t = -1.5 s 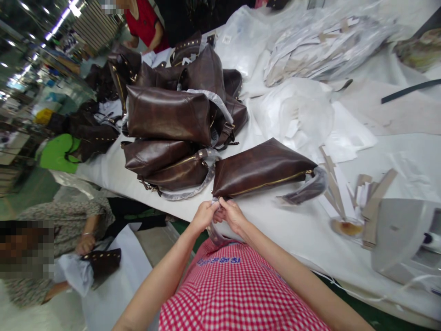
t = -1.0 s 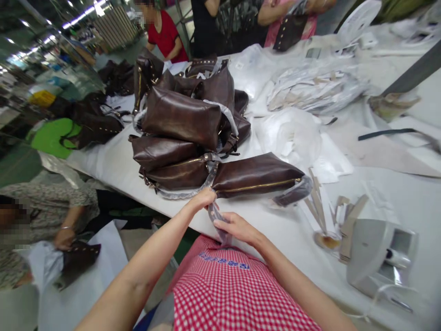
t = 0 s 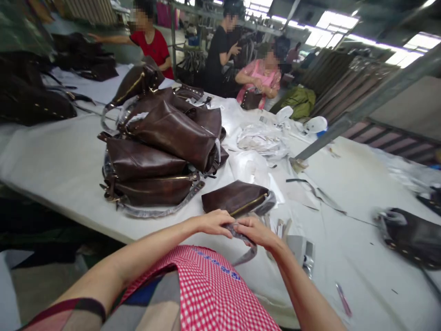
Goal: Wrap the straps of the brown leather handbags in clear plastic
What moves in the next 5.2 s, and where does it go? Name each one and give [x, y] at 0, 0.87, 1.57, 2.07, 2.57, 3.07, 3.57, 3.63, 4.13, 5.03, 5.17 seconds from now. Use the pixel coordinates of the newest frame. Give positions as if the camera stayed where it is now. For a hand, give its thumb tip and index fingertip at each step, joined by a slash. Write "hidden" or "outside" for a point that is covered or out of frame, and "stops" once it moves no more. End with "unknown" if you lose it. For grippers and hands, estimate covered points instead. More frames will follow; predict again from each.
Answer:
brown leather handbag with plastic-wrapped studded strap: [236, 200] [237, 188] [247, 197] [248, 195] [250, 196] [258, 198] [263, 198] [264, 197] [264, 200] [255, 202] [263, 203]
left hand: [230, 238]/[233, 229] [233, 216]/[238, 210] [238, 233]/[237, 230] [251, 240]/[240, 237] [248, 234]/[240, 231] [255, 240]/[245, 235] [241, 226]/[232, 223] [245, 229]/[240, 225] [234, 213]/[217, 211] [226, 213]/[220, 211] [263, 227]/[255, 218]
right hand: [232, 228]/[236, 235] [242, 202]/[249, 206] [259, 230]/[266, 237] [264, 240]/[263, 245] [269, 244]/[268, 255] [262, 242]/[256, 251] [284, 259]/[277, 262] [283, 254]/[279, 256] [307, 265]/[295, 262] [291, 267]/[287, 265] [287, 266]/[283, 263]

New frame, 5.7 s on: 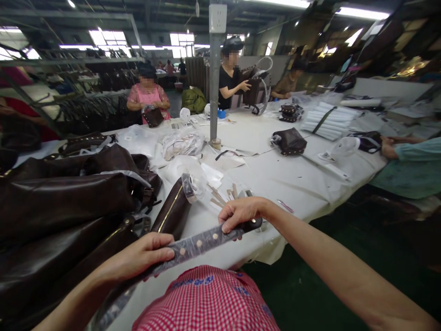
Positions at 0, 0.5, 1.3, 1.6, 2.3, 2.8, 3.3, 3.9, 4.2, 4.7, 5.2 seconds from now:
brown leather handbag with plastic-wrapped studded strap: [172, 211] [171, 210] [158, 216] [157, 213] [153, 215] [153, 214] [153, 213] [156, 214] [155, 209] [157, 214] [159, 213]
left hand: [178, 254]/[167, 263] [168, 257]/[164, 267] [168, 260]/[172, 262] [165, 246]/[169, 248] [171, 233]/[173, 240] unknown
right hand: [225, 236]/[228, 235] [233, 220]/[237, 221] [186, 220]/[193, 224] [188, 219]/[183, 204] [194, 208]/[179, 201] unknown

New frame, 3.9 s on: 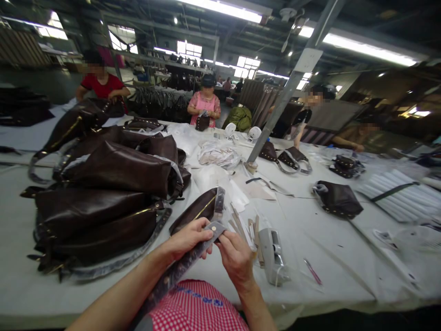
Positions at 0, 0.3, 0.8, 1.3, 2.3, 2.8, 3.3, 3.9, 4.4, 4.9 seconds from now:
left hand: [217, 232]/[212, 232] [224, 224]/[222, 222] [227, 226]/[230, 218] [217, 238]/[222, 232] [228, 250]/[224, 246] [224, 252]/[224, 249] [226, 252]/[225, 251] [225, 252]/[225, 250] [226, 253]/[228, 247] [228, 245]/[226, 244]
right hand: [219, 242]/[214, 235] [229, 227]/[226, 231] [230, 221]/[227, 226] [225, 230]/[221, 227] [227, 240]/[218, 226] [224, 241]/[225, 237] [227, 244]/[222, 238] [226, 241]/[223, 230] [229, 240]/[226, 230] [228, 238]/[219, 230]

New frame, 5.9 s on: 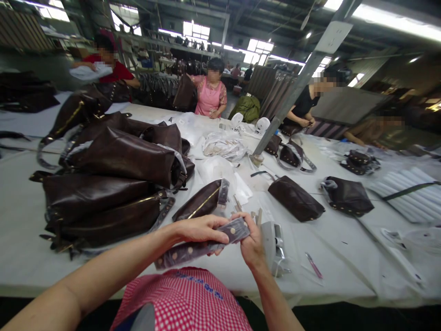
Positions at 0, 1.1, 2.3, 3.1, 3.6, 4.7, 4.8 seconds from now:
brown leather handbag with plastic-wrapped studded strap: [200, 202] [195, 203] [199, 202] [196, 206] [199, 202] [201, 211] [203, 214]
left hand: [234, 243]/[231, 239] [229, 224]/[228, 224] [213, 229]/[214, 228] [210, 227]/[211, 228] [205, 231]/[204, 235] [190, 229]/[190, 231] [192, 225]/[192, 227]
right hand: [237, 233]/[234, 220] [230, 216]/[228, 201] [226, 219]/[222, 212] [218, 220]/[219, 213] [210, 228]/[209, 223] [218, 197]/[221, 200] [218, 200]/[221, 203]

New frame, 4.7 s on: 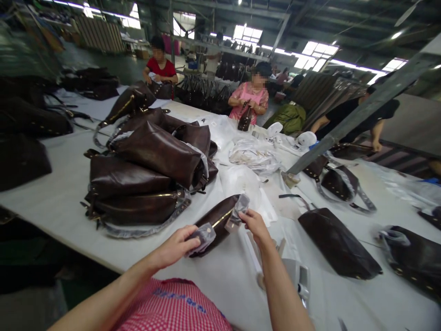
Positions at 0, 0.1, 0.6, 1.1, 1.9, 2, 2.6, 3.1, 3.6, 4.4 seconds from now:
brown leather handbag with plastic-wrapped studded strap: [216, 223] [218, 227] [222, 245] [221, 250] [226, 249] [226, 251] [221, 255] [222, 254] [220, 254] [224, 258]
left hand: [201, 242]/[200, 244] [204, 237]/[203, 239] [213, 256]/[212, 255] [214, 263]/[210, 263] [224, 264]/[215, 263] [225, 261]/[215, 262] [235, 245]/[226, 247] [231, 253]/[226, 252] [222, 256]/[225, 255] [224, 263]/[228, 261]
right hand: [238, 212]/[240, 217] [238, 216]/[239, 221] [227, 255]/[226, 257] [222, 262]/[224, 264] [222, 261]/[224, 260] [223, 259]/[225, 259] [240, 257]/[239, 260] [234, 251]/[236, 251] stops

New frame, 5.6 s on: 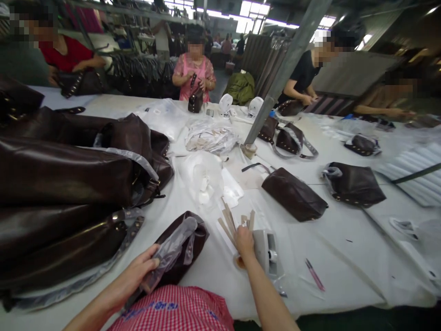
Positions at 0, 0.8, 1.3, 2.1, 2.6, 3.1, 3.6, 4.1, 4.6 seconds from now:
small cardboard strip: hidden hidden hidden hidden [238, 229] [213, 245] [207, 253] [209, 250] [210, 263]

